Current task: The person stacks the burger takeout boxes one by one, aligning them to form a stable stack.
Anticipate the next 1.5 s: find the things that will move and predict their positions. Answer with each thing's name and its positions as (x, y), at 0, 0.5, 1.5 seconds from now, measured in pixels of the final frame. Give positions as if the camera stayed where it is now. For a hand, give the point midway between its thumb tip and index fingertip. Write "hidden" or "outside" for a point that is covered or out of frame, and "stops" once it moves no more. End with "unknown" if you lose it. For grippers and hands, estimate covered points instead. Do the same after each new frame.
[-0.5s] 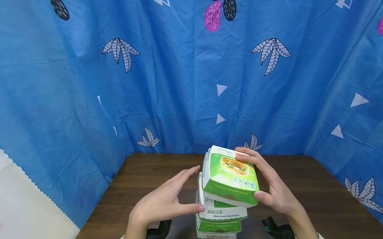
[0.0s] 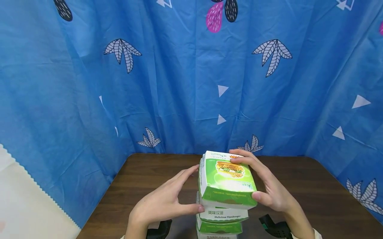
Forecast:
right hand: (241, 173) (238, 174) (249, 169)

